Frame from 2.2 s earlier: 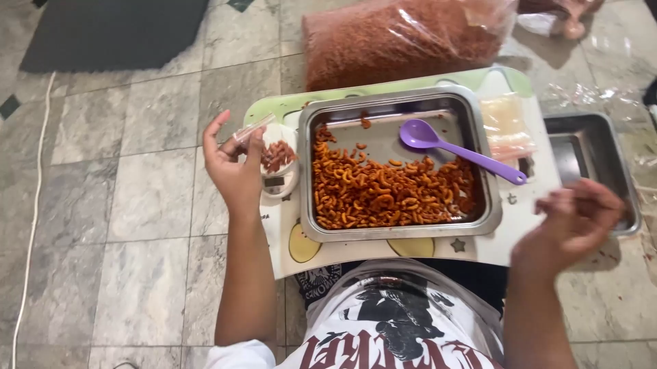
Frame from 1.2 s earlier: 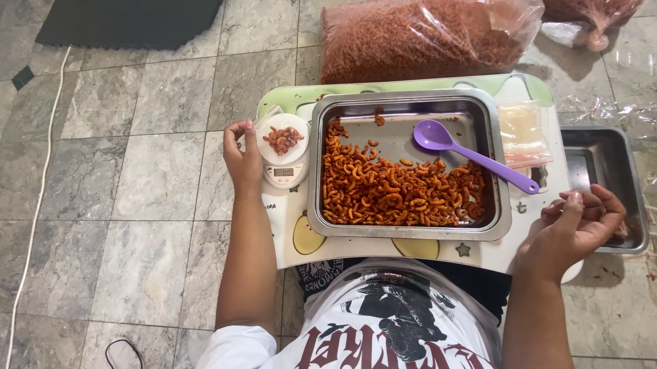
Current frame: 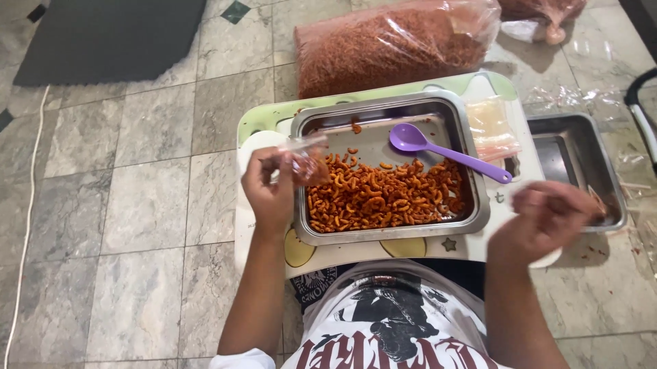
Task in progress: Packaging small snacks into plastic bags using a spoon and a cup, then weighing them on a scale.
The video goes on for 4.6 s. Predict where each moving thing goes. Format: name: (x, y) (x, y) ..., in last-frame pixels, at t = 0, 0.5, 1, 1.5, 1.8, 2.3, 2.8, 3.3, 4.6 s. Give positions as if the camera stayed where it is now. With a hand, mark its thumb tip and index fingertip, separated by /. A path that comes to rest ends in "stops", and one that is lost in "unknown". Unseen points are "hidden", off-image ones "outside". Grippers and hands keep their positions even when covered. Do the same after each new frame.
small clear zip bag of snacks: (307, 162) (375, 191) (374, 198) (376, 194) (374, 197) (379, 192) (377, 195) (379, 197) (357, 182)
left hand: (291, 156)/(287, 158) (364, 194)/(359, 182) (369, 196)/(367, 192) (370, 193)/(369, 197) (365, 189)/(364, 190) (375, 189)/(374, 190) (370, 183)/(374, 192) (378, 188)/(374, 196) (355, 168)/(355, 169)
right hand: (533, 190)/(552, 190) (376, 210)/(381, 205) (383, 197)/(376, 192) (388, 189)/(385, 192) (374, 203)/(377, 196) (379, 195)/(379, 198) (383, 192)/(379, 196) (385, 192)/(379, 197) (405, 196)/(410, 168)

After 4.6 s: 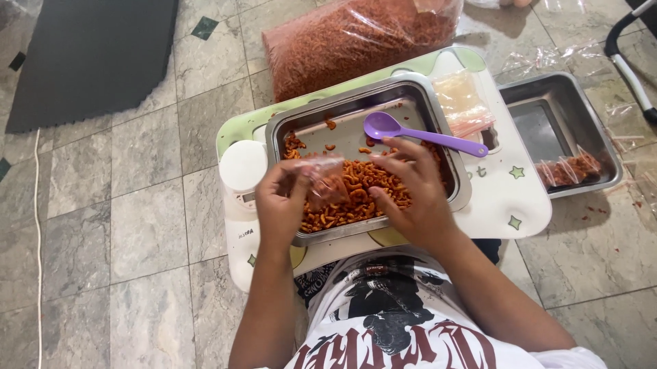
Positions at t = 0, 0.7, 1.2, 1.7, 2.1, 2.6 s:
small clear zip bag of snacks: (323, 179) (230, 163) (231, 160) (225, 160) (226, 160) (241, 166)
left hand: (315, 166)/(317, 167) (210, 163)/(182, 153) (203, 160)/(185, 151) (199, 157)/(191, 151) (202, 155)/(203, 155) (232, 164)/(228, 162)
right hand: (369, 186)/(367, 157) (504, 151)/(521, 130) (505, 151)/(523, 132) (503, 148)/(519, 142) (502, 154)/(520, 143) (523, 163)/(547, 149)

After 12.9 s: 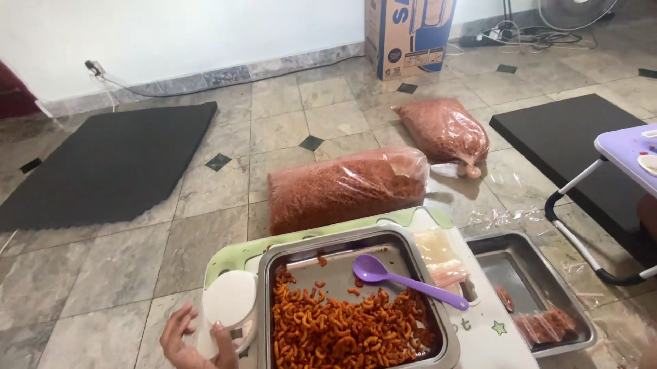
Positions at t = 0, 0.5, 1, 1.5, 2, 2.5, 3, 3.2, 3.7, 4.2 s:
small empty clear zip bag: hidden hidden hidden hidden (444, 263) (391, 317) (337, 322) (338, 327) (331, 327) (311, 321)
left hand: (216, 326)/(183, 318) (210, 323)/(175, 315) (207, 327)/(173, 315) (215, 324)/(184, 318) (217, 323)/(183, 318) (296, 348)/(288, 304) (306, 316)/(286, 290) outside/(329, 296) (359, 360)/(331, 302) (331, 346)/(303, 296)

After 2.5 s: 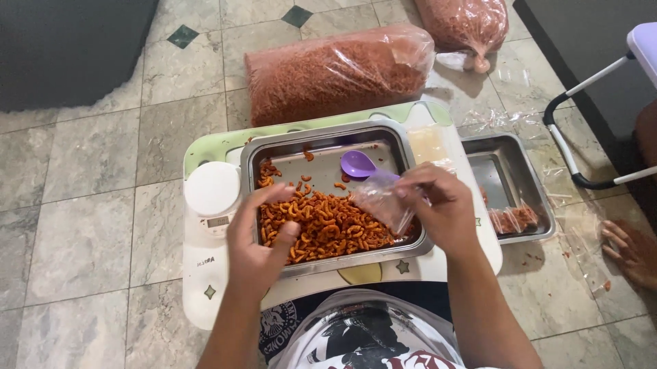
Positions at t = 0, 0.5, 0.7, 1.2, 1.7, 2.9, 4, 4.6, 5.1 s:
small empty clear zip bag: (383, 201) (332, 203) (334, 206) (326, 206) (307, 201) (243, 195) stops
purple plastic spoon: (381, 175) (381, 175) (381, 175) (381, 175) (381, 175) (421, 219) (412, 190) (415, 184) (442, 199)
pile of orange macaroni snacks: (323, 224) (323, 224) (323, 224) (323, 224) (323, 224) (320, 221) (317, 213) stops
left hand: (294, 222)/(285, 184) (303, 196)/(281, 172) (358, 240)/(326, 176) (352, 234)/(328, 182) (326, 223)/(299, 178) (266, 204)/(238, 173) (264, 205)/(232, 172) stops
right hand: (395, 192)/(396, 186) (353, 213)/(371, 167) (347, 221)/(363, 171) (341, 215)/(356, 181) (360, 199)/(368, 179) (460, 224)/(458, 213) (444, 195)/(443, 185) (419, 189)/(418, 180) (467, 188)/(463, 190)

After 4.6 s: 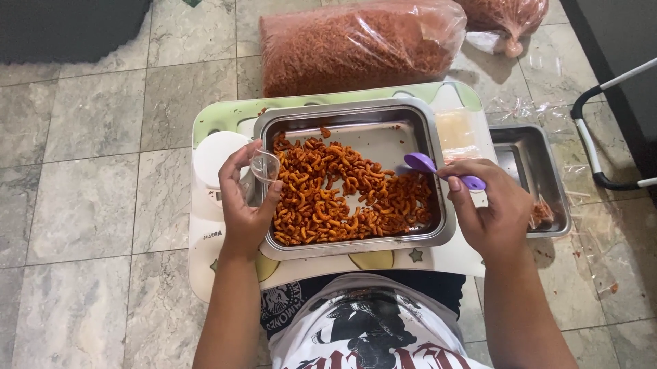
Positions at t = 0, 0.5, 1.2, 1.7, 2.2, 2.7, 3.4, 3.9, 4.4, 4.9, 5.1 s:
purple plastic spoon: (442, 172) (470, 190) (399, 210) (385, 186) (424, 188) (448, 198) (391, 199) (446, 178) (383, 195) (374, 218) (429, 177)
pile of orange macaroni snacks: (338, 197) (337, 197) (325, 196) (324, 190) (328, 190) (328, 188) (316, 186) (324, 186) (317, 187) (320, 185) (322, 185)
right hand: (450, 178)/(451, 168) (503, 181)/(498, 182) (429, 201)/(415, 205) (410, 205)/(397, 202) (459, 194)/(444, 196) (449, 205)/(452, 201) (392, 201)/(403, 197) (476, 180)/(465, 180) (410, 212)/(401, 205) (399, 230)/(393, 226) (450, 190)/(443, 190)

